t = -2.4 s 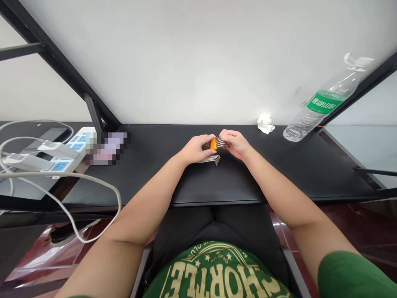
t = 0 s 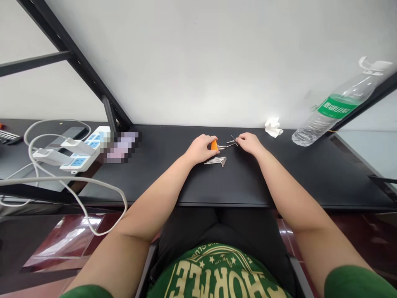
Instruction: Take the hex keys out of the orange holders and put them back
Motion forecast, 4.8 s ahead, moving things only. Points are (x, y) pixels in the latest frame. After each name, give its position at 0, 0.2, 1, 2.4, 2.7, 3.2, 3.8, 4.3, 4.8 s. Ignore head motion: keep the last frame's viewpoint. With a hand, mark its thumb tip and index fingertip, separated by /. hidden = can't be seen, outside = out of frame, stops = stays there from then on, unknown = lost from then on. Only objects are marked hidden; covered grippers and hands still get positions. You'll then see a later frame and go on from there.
orange hex key holder: (214, 145) (213, 145) (212, 143) (212, 143) (214, 144) (216, 146) (220, 153) (214, 146) (207, 142)
bunch of large silver hex keys: (221, 147) (220, 147) (219, 145) (220, 145) (222, 146) (223, 147) (226, 155) (223, 144) (224, 142)
left hand: (218, 152)/(218, 143) (218, 152)/(217, 143) (216, 149)/(215, 140) (216, 150)/(216, 140) (219, 152)/(218, 141) (221, 153)/(221, 145) (225, 162)/(225, 156) (219, 152)/(217, 146) (212, 147)/(209, 143)
right hand: (237, 139)/(239, 145) (238, 141)/(240, 146) (238, 145)/(235, 146) (237, 142)/(233, 142) (223, 147)/(221, 148) (226, 145)/(228, 150) (229, 156)/(230, 158) (225, 145)/(228, 150) (227, 138)/(232, 143)

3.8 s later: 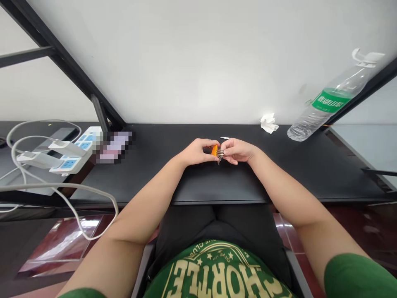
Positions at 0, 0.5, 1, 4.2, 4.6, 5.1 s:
orange hex key holder: (215, 151) (209, 144) (202, 140) (199, 141) (198, 148) (198, 148)
bunch of large silver hex keys: (221, 153) (217, 141) (218, 139) (226, 140) stops
left hand: (220, 160)/(220, 153) (214, 150)/(212, 144) (207, 145)/(204, 141) (198, 145)/(201, 135) (198, 158)/(200, 152) (198, 157)/(200, 151)
right hand: (223, 153)/(224, 155) (219, 142)/(223, 147) (221, 136)/(227, 140) (190, 208)/(191, 206) (216, 161)/(216, 161) (220, 168)/(221, 167)

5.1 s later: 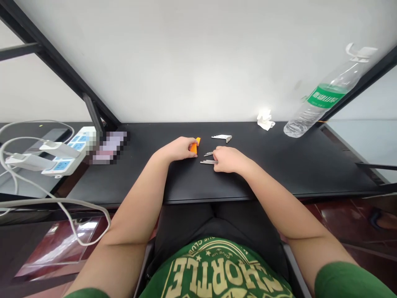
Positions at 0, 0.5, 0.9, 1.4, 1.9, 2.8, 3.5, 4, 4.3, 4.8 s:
orange hex key holder: (195, 147) (196, 146) (196, 146) (198, 148) (201, 149) (201, 149) (201, 142) stops
largest silver hex key: (208, 162) (214, 160) (215, 162) (212, 163) (210, 156) (211, 159) (214, 148) (210, 148) stops
large silver hex key: (209, 161) (213, 159) (215, 161) (213, 162) (211, 154) (213, 151) (230, 160) (230, 160) (230, 160) (221, 158)
large silver hex key: hidden hidden hidden hidden hidden (214, 151) (239, 160) stops
left hand: (195, 156)/(196, 149) (198, 154)/(200, 147) (198, 154)/(200, 146) (199, 155)/(204, 146) (203, 155)/(207, 147) (202, 156)/(208, 150) (205, 150)/(206, 140) (210, 150)/(210, 143) (206, 148)/(208, 133) (204, 149)/(208, 135)
right hand: (217, 166)/(218, 165) (222, 166)/(222, 166) (225, 169)/(223, 166) (225, 167)/(223, 167) (219, 160)/(218, 161) (219, 155)/(220, 157) (226, 151)/(230, 153) (213, 148)/(216, 149) (221, 150)/(225, 152) (231, 163)/(231, 163)

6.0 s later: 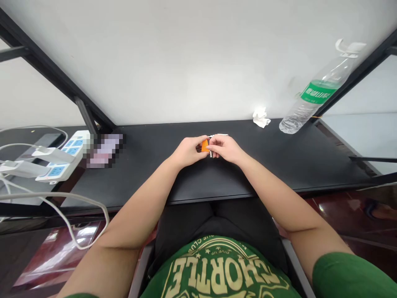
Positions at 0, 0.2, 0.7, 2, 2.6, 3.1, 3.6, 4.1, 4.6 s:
large silver hex key: (234, 159) (234, 159) (214, 147) (204, 142) hidden hidden hidden hidden hidden
medium silver hex key: hidden hidden hidden (208, 155) (213, 142) (210, 143) (208, 146) (204, 142) hidden
left hand: (206, 152)/(208, 148) (204, 150)/(207, 140) (204, 152)/(208, 141) (201, 147)/(203, 134) (200, 149)/(204, 134) (202, 150)/(206, 137) (204, 152)/(211, 145) (201, 148)/(204, 136) (201, 149)/(205, 136)
right hand: (207, 146)/(210, 149) (224, 155)/(227, 154) (221, 152)/(220, 152) (214, 154)/(213, 156) (220, 145)/(220, 146) (219, 143)/(217, 147) (215, 149)/(208, 147) (214, 152)/(212, 153) (221, 160)/(222, 159)

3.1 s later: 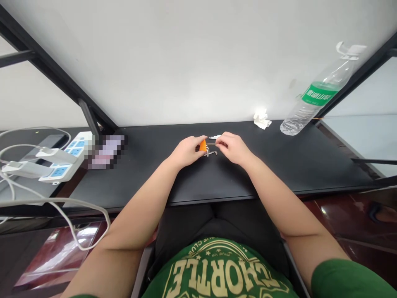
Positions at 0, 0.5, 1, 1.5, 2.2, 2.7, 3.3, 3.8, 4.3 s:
thin silver hex key: (213, 152) (213, 152) (213, 152) (213, 152) (211, 144) (211, 145) (210, 148) (210, 145) (209, 144)
left hand: (204, 151)/(208, 138) (205, 153)/(212, 146) (203, 149)/(205, 137) (203, 150)/(206, 138) (204, 153)/(208, 141) (204, 154)/(208, 142) (205, 155)/(213, 146) (207, 153)/(212, 140) (206, 152)/(211, 139)
right hand: (220, 144)/(218, 148) (216, 150)/(210, 149) (216, 154)/(213, 155) (222, 161)/(223, 161) (219, 143)/(216, 149) (218, 143)/(215, 148) (214, 147)/(209, 150) (209, 143)/(212, 147) (210, 149)/(210, 147)

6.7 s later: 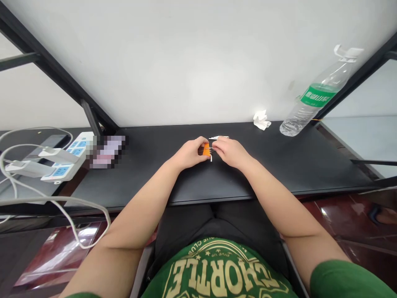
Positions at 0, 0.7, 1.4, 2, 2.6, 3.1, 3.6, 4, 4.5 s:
left hand: (207, 157)/(208, 147) (207, 154)/(207, 143) (207, 154)/(207, 143) (207, 156)/(212, 145) (209, 155)/(213, 142) (207, 155)/(210, 141) (206, 156)/(209, 145) (206, 155)/(209, 145) (212, 159)/(217, 147)
right hand: (216, 147)/(215, 152) (218, 144)/(218, 149) (218, 143)/(218, 148) (214, 145)/(216, 148) (214, 148)/(214, 148) (223, 161)/(224, 160) (220, 149)/(219, 151) (220, 147)/(218, 151) (211, 145)/(218, 145)

